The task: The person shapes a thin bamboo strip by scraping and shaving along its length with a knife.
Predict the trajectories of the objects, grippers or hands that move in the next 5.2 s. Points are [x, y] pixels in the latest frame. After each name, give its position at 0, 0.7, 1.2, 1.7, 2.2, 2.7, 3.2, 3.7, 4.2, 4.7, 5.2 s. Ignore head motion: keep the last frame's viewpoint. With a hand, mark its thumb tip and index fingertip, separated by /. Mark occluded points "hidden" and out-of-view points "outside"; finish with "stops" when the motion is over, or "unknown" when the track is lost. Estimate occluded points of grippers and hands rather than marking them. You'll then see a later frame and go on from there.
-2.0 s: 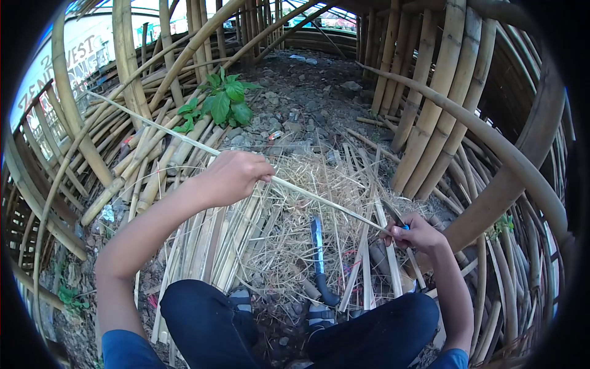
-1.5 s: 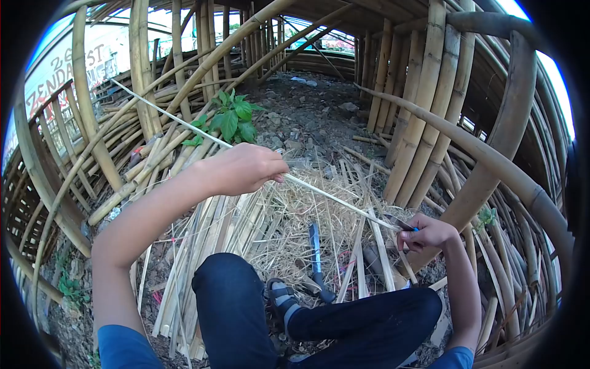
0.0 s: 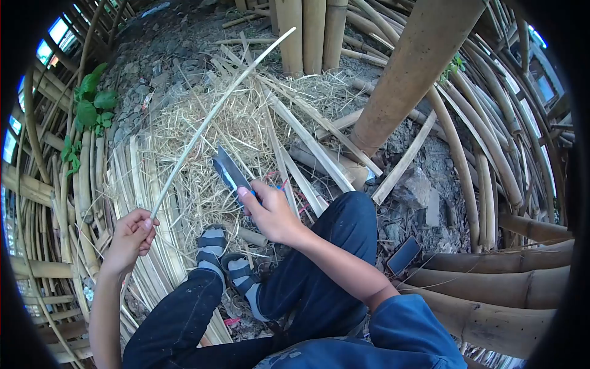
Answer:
thin bamboo strip: [207, 120] [242, 190] [239, 193] [238, 186] [245, 182] [251, 184] [253, 186] [235, 177] [254, 185] [264, 189] [247, 179]
small knife with blue handle: [242, 184] [189, 273] [196, 269] [222, 228] [219, 240] [216, 241] [212, 257] [250, 206] [213, 253] [212, 257] [229, 236]
left hand: [150, 221]/[155, 224] [184, 276]/[187, 275] [181, 272]/[184, 284] [181, 262]/[184, 280] [182, 265]/[184, 283] [187, 264]/[188, 282] [187, 265]/[188, 285] [175, 265]/[176, 283] [186, 268]/[187, 286] [189, 268]/[191, 284] [178, 265]/[182, 282]
right hand: [242, 190]/[246, 201] [191, 275]/[196, 289] [199, 270]/[205, 281] [222, 228]/[225, 244] [221, 240]/[223, 255] [219, 241]/[223, 257] [216, 257]/[223, 270] [251, 206]/[252, 221] [215, 254]/[221, 267] [214, 256]/[220, 270] [232, 234]/[236, 244]

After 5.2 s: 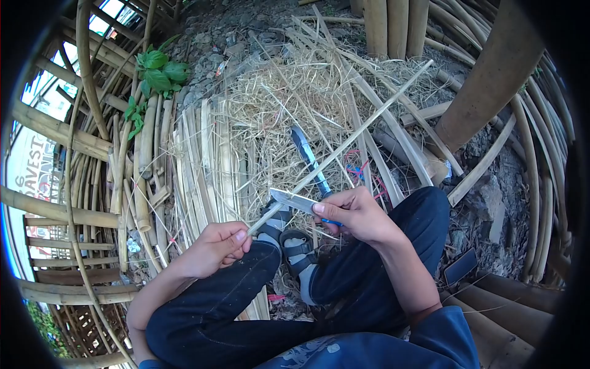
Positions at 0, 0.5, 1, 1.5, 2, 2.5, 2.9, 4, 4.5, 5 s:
thin bamboo strip: [341, 149] [333, 152] [342, 157] [341, 154] [345, 156] [343, 154] [341, 157] [346, 159] [343, 157] [337, 160]
small knife with blue handle: [312, 208] [362, 159] [327, 187] [334, 183] [331, 188] [352, 175] [364, 166] [334, 193] [359, 172] [367, 168]
left hand: [245, 231]/[244, 250] [239, 235]/[238, 254] [244, 239]/[241, 257] [241, 239]/[239, 257] [241, 239]/[240, 258] [241, 239]/[238, 258] [240, 240]/[238, 259] [239, 243]/[236, 262] [234, 241]/[234, 260] [232, 241]/[231, 260]
right hand: [317, 206]/[316, 218] [366, 159]/[362, 177] [330, 186]/[328, 205] [336, 183]/[333, 201] [337, 184]/[335, 203] [355, 175]/[353, 192] [368, 163]/[364, 182] [337, 191]/[338, 210] [362, 171]/[360, 189] [371, 166]/[368, 182]

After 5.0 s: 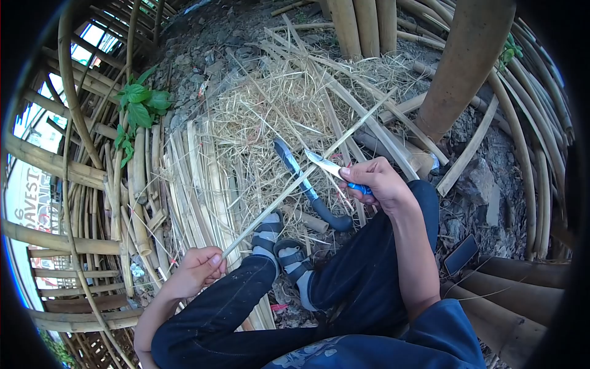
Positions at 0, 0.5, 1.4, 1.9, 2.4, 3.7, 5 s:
thin bamboo strip: [312, 168] [285, 137] [317, 154] [311, 151] [325, 160] [318, 159] [280, 173]
small knife with blue handle: [340, 173] [402, 132] [266, 226] [299, 188] [282, 215] [325, 169] [418, 139]
left hand: [220, 255]/[222, 273] [201, 255]/[204, 272] [243, 239]/[252, 246] [237, 241]/[248, 249] [244, 247]/[251, 256] [235, 252]/[242, 264] [198, 247]/[205, 256]
right hand: [343, 170]/[343, 185] [406, 130]/[400, 145] [259, 229]/[281, 230] [296, 189]/[313, 197] [277, 218]/[296, 220] [324, 173]/[337, 184] [412, 128]/[411, 133]

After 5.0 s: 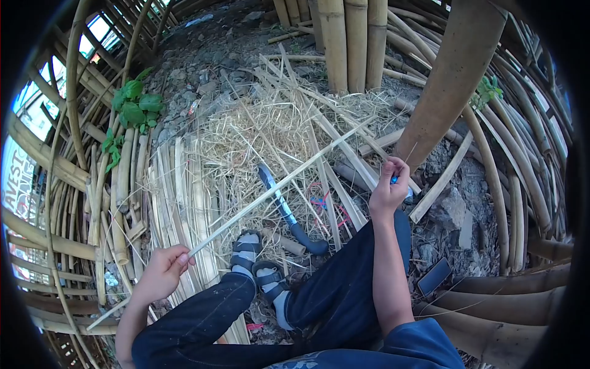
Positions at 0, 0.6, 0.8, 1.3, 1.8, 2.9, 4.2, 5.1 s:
thin bamboo strip: [267, 194] [121, 178] [178, 131] [166, 143] [127, 117] [229, 192] [282, 171] [300, 176]
small knife with blue handle: [392, 170] [293, 241] [294, 236] [276, 249] [279, 203] [246, 187] [249, 228] [235, 256]
left hand: [187, 255]/[192, 264] [118, 178]/[120, 173] [112, 140]/[100, 129] [152, 147]/[169, 145] [122, 125]/[133, 140] [194, 248]/[200, 257] [221, 240]/[229, 242] [221, 261]/[232, 251]
right hand: [387, 160]/[386, 164] [273, 247]/[273, 248] [274, 234]/[275, 238] [259, 249]/[261, 248] [282, 196]/[275, 205] [235, 177]/[238, 186] [248, 229]/[249, 242] [235, 258]/[243, 270]

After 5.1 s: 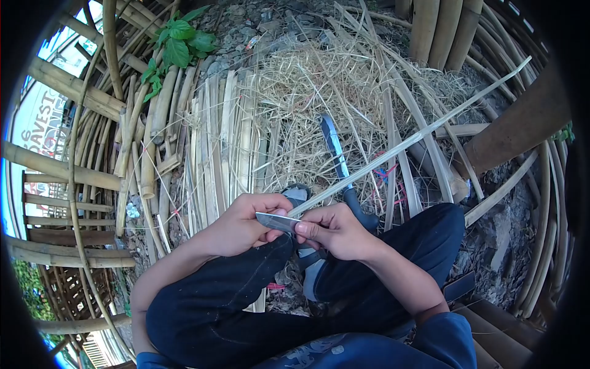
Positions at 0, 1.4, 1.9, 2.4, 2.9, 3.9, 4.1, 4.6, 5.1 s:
thin bamboo strip: [401, 148] [376, 117] [402, 146] [377, 131] [401, 146] [399, 141] [410, 146] [402, 146] [405, 137]
small knife with blue handle: [295, 226] [329, 200] [307, 212] [393, 149] [310, 211] [409, 142] [409, 148] [323, 194] [318, 201]
left hand: [276, 229]/[294, 220] [266, 207]/[273, 219] [280, 217]/[285, 229] [258, 216]/[263, 228] [273, 224]/[274, 238] [264, 224]/[265, 236] [271, 227]/[274, 238] [307, 208]/[311, 218] [297, 205]/[301, 221]
right hand: [295, 229]/[300, 244] [331, 200]/[331, 203] [313, 213]/[308, 216] [395, 151]/[387, 167] [313, 213]/[312, 222] [413, 137]/[393, 139] [412, 144]/[391, 147] [324, 194]/[316, 208] [316, 205]/[315, 219]

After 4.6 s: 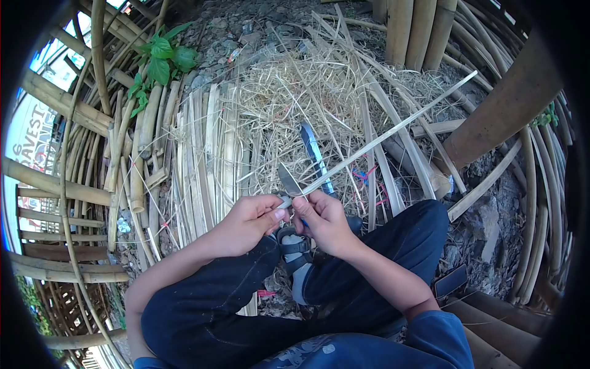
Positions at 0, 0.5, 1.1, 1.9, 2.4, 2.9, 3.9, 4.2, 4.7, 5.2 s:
thin bamboo strip: [371, 146] [373, 137] [363, 130] [374, 135] [361, 122] [352, 121] [359, 138] [345, 134] [370, 161] [364, 151]
small knife with blue handle: [298, 196] [294, 204] [304, 191] [291, 220] [314, 196] [328, 181] [324, 187] [348, 164] [401, 147] [352, 184]
left hand: [282, 211]/[288, 221] [273, 208]/[277, 224] [266, 206]/[270, 222] [265, 228]/[259, 236] [263, 207]/[255, 233] [260, 204]/[254, 229] [259, 217]/[253, 240] [253, 217]/[247, 239] [253, 230]/[248, 249] [286, 208]/[289, 217]
right hand: [298, 197]/[292, 211] [291, 207]/[292, 221] [304, 194]/[308, 208] [279, 227]/[304, 219] [299, 204]/[325, 199] [317, 186]/[341, 188] [313, 192]/[335, 192] [335, 167]/[354, 176] [395, 131]/[381, 150] [350, 164]/[334, 179]

